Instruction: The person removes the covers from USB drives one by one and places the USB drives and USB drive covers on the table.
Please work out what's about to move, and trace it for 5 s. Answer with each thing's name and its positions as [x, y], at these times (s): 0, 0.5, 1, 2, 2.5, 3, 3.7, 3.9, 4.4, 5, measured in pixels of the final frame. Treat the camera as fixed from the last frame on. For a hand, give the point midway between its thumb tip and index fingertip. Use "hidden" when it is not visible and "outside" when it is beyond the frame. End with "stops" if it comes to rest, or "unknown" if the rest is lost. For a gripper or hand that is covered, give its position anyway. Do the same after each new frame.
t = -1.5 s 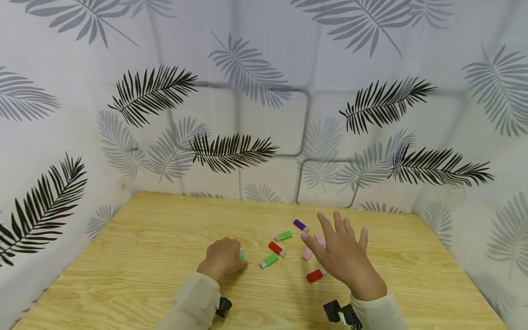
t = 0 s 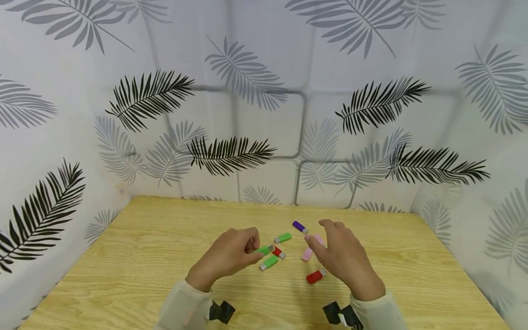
green USB drive: [264, 250] [276, 249] [278, 248] [277, 246] [278, 246] [273, 245] [268, 242] [266, 240] [262, 236] [249, 235]
clear USB cover: [272, 247] [285, 246] [288, 245] [291, 245] [293, 244] [301, 239] [319, 228] [317, 229] [322, 225] [355, 219]
left hand: [261, 247] [272, 244] [273, 240] [281, 241] [282, 243] [275, 241] [270, 237] [267, 236] [261, 231] [248, 230]
right hand: [311, 225] [305, 227] [294, 237] [289, 243] [293, 242] [300, 238] [314, 228] [310, 228] [319, 220] [348, 214]

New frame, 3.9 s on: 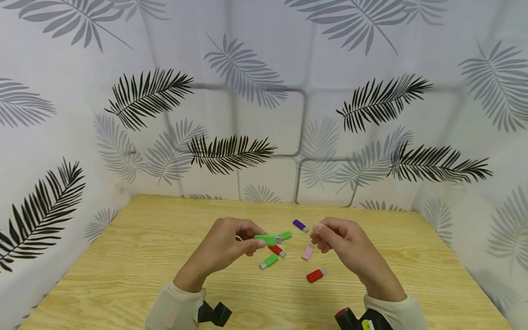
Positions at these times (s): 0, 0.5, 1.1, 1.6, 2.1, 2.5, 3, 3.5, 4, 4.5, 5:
green USB drive: [266, 239] [262, 234] [248, 233] [226, 239] [214, 241] [202, 247] stops
clear USB cover: [317, 228] [323, 224] [356, 218] [369, 228] [377, 238] [378, 250] [375, 263] [373, 264] [373, 264] hidden hidden
left hand: [267, 235] [261, 230] [248, 229] [229, 231] [216, 237] [203, 244] [204, 246] [204, 247] [201, 243] [212, 235] [226, 235]
right hand: [310, 227] [319, 219] [348, 213] [362, 220] [369, 231] [370, 242] [367, 252] [367, 255] [369, 253] [356, 244] [334, 250]

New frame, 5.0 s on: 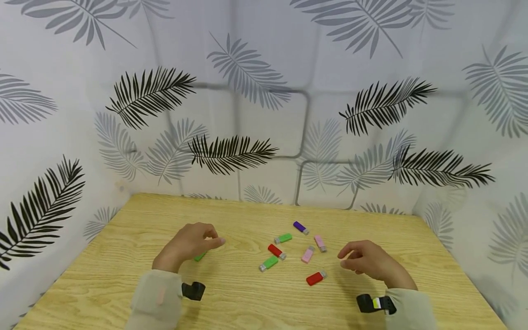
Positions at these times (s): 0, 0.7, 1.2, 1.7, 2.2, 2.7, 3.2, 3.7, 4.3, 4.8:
red USB drive: [314, 279] [314, 279] [313, 278] [313, 275] [312, 270] [306, 269] [297, 265] [287, 268] [281, 271] [279, 265]
left hand: [226, 236] [251, 254] [256, 259] [256, 260] [257, 262] [262, 261] [276, 254] [283, 255] [287, 260] [290, 261]
right hand: [334, 253] [318, 265] [316, 267] [317, 270] [315, 265] [310, 263] [305, 262] [298, 265] stops

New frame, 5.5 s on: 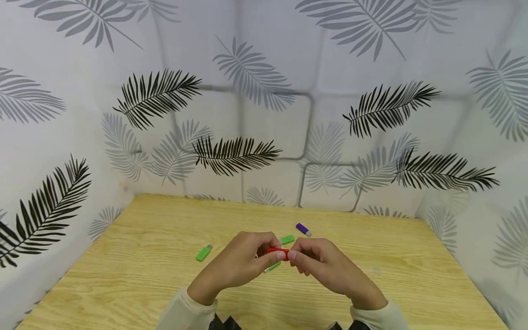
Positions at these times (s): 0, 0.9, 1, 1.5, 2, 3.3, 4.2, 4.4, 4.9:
red USB drive: [278, 253] [277, 248] [277, 248] [277, 249] [277, 249] [258, 237] [241, 239] [238, 243] [227, 249]
clear USB cover: [291, 255] [290, 250] [290, 249] [291, 251] [291, 251] [314, 240] [340, 229] [346, 230] [355, 238]
left hand: [284, 250] [281, 244] [281, 244] [281, 245] [280, 245] [260, 232] [244, 236] [240, 238] [232, 245]
right hand: [290, 252] [289, 247] [289, 247] [290, 249] [290, 249] [313, 231] [335, 223] [339, 225] [349, 230]

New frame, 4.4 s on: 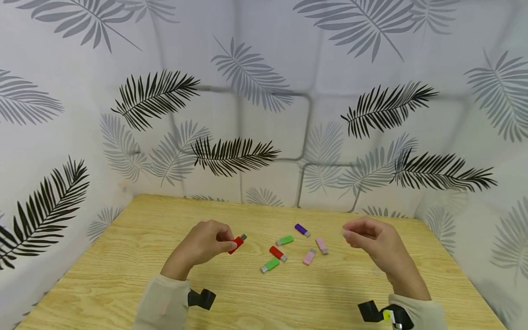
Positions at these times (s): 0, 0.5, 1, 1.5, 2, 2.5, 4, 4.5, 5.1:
red USB drive: [236, 244] [226, 250] [219, 257] [215, 260] stops
clear USB cover: [344, 231] [353, 238] [358, 245] [361, 253] [362, 259] [361, 262] stops
left hand: [238, 239] [230, 245] [223, 250] [219, 253] [218, 255] [216, 255] [214, 250] [214, 250] [222, 247]
right hand: [338, 225] [347, 231] [352, 240] [355, 246] [357, 251] stops

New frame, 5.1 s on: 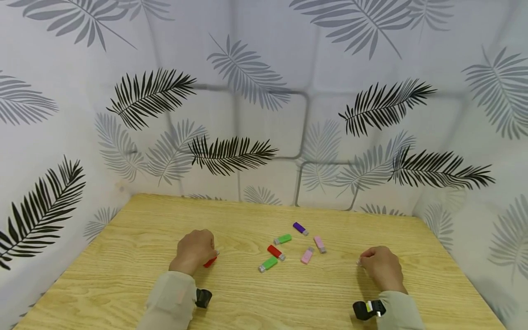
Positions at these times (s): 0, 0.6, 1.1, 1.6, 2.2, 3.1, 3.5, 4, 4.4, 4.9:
green USB drive: [269, 264] [269, 264] [269, 264] [269, 264] [275, 262] [269, 257] [270, 254] [277, 251] [282, 251] [282, 246]
left hand: [219, 247] [235, 246] [252, 248] [270, 255] [273, 254] [270, 254] [273, 249] [280, 242] [283, 243] [284, 240]
right hand: [355, 252] [351, 247] [336, 242] [320, 242] [310, 248] [305, 249] [300, 251] [286, 257] [287, 255] [294, 243]

